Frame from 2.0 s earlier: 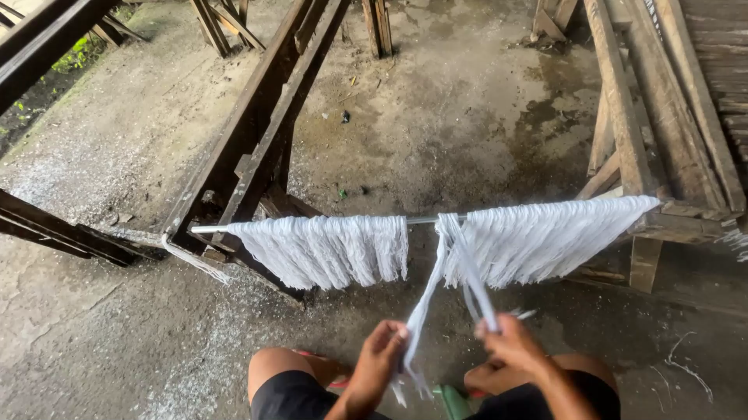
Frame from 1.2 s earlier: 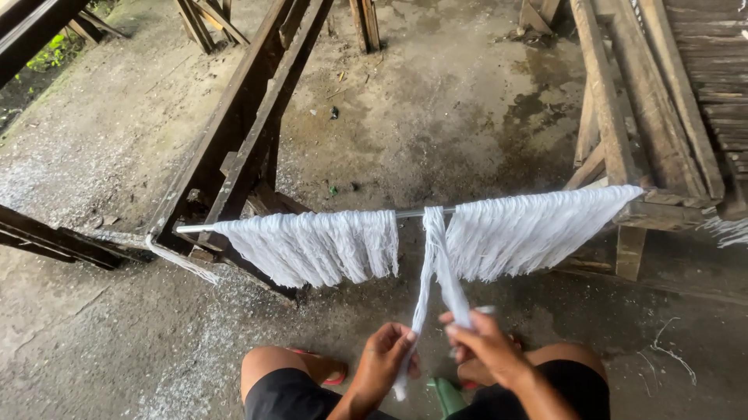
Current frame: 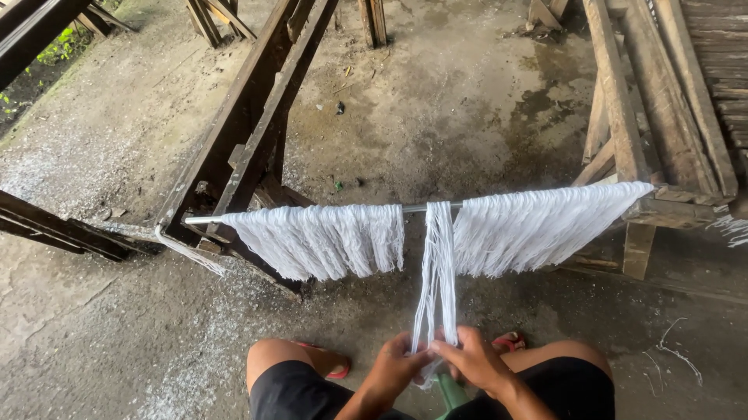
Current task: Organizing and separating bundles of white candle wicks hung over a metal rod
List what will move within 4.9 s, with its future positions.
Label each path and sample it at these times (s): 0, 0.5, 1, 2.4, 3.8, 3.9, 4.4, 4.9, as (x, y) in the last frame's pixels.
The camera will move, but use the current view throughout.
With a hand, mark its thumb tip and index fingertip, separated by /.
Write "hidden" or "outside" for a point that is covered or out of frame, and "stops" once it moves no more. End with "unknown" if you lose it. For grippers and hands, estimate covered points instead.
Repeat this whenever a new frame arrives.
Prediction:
left hand: (433, 352)/(430, 351) (439, 343)/(431, 350) (428, 347)/(426, 362) (426, 337)/(423, 350) (427, 358)/(430, 360) (431, 360)/(431, 364) (431, 359)/(430, 361) (400, 339)/(415, 346)
right hand: (431, 344)/(436, 354) (450, 316)/(454, 325) (443, 337)/(436, 332) (444, 332)/(450, 335) (459, 325)/(477, 339) (457, 323)/(479, 337) (449, 328)/(441, 322) (442, 337)/(444, 342)

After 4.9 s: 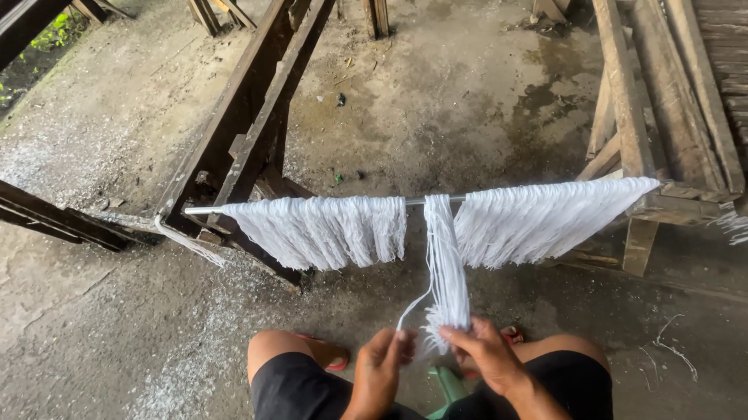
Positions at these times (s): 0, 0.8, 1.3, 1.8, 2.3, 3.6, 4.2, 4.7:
bundle of white candle wicks: (445, 271) (440, 279) (436, 258) (440, 274) (436, 272) (436, 275) (429, 281) (424, 276)
left hand: (402, 334)/(417, 341) (406, 291)/(404, 293) (433, 292)/(440, 296) (391, 390)/(405, 377) (446, 308)/(446, 303) (438, 311)/(438, 310) (442, 324)/(437, 321) (431, 322)/(425, 314)
right hand: (444, 332)/(446, 337) (428, 339)/(428, 372) (479, 328)/(480, 296) (433, 314)/(425, 332) (471, 353)/(465, 327) (478, 319)/(468, 321) (488, 314)/(487, 318) (475, 315)/(461, 315)

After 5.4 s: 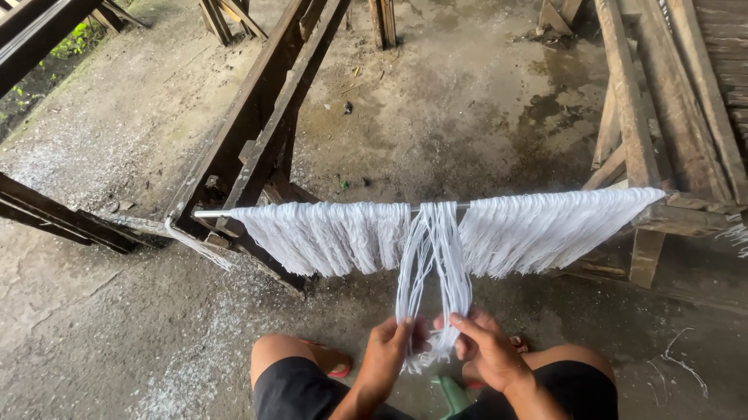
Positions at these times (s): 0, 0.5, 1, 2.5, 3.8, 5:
bundle of white candle wicks: (434, 280) (434, 280) (436, 281) (429, 283) (465, 236) hidden
bundle of white candle wicks: hidden hidden hidden hidden (394, 234) (444, 238)
left hand: (411, 317)/(425, 326) (422, 325)/(426, 326) (418, 333)/(420, 336) (432, 335)/(431, 329) (387, 223)/(395, 197) (427, 220)/(396, 216)
right hand: (451, 320)/(446, 322) (435, 325)/(437, 330) (459, 320)/(453, 311) (434, 321)/(434, 333) (454, 261)/(453, 245) (435, 250)/(428, 252)

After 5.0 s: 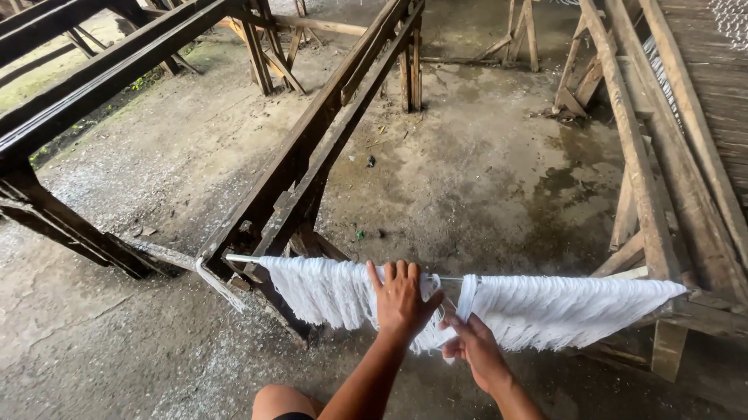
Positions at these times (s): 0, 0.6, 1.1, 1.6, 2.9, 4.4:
bundle of white candle wicks: (463, 310) (465, 328) (456, 347) hidden (464, 344) (449, 345)
left hand: (447, 289)/(416, 281) (413, 291)/(420, 270) (418, 376)/(409, 379) (416, 358)/(392, 329) (443, 381)/(445, 381) (431, 383)/(437, 389)
right hand: (452, 319)/(444, 320) (444, 373)/(439, 384) (445, 409)/outside unknown

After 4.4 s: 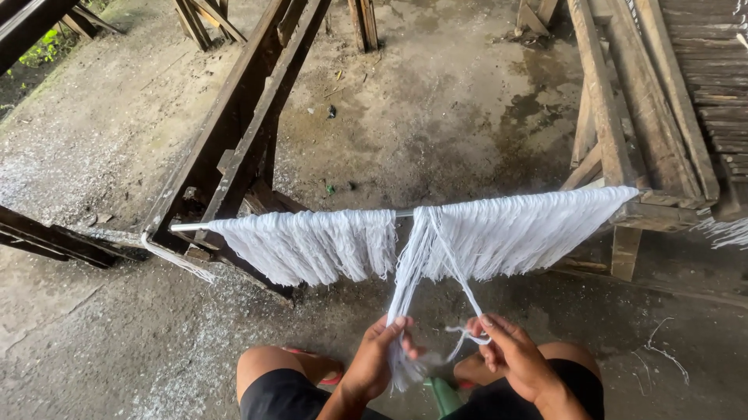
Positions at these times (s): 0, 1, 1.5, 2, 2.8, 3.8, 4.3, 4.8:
left hand: (403, 320)/(410, 325) (435, 334)/(436, 336) (433, 317)/(437, 321) (422, 339)/(419, 343) (392, 308)/(395, 313) (389, 314)/(390, 323) (419, 345)/(421, 344) (401, 322)/(402, 326)
right hand: (485, 321)/(478, 336) (441, 324)/(433, 323) (437, 328)/(439, 333) (467, 312)/(472, 315) (440, 318)/(437, 318) (462, 308)/(455, 311) (426, 328)/(422, 328) (467, 308)/(473, 311)

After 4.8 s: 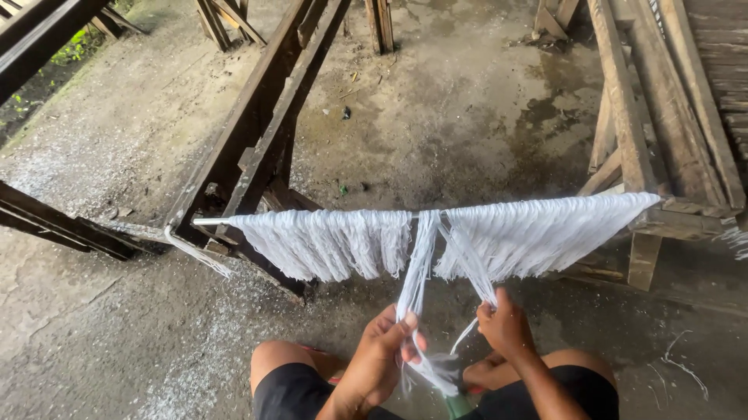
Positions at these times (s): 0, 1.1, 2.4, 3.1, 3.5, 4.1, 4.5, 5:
left hand: (417, 318)/(418, 322) (441, 311)/(440, 320) (434, 341)/(435, 341) (420, 329)/(422, 334) (411, 320)/(409, 323) (390, 308)/(389, 316) (426, 325)/(427, 342) (417, 327)/(409, 349)
right hand: (482, 308)/(487, 312) (444, 325)/(444, 325) (436, 333)/(431, 340) (464, 315)/(464, 306) (426, 316)/(426, 315) (470, 295)/(477, 307) (445, 327)/(437, 345) (417, 317)/(418, 319)

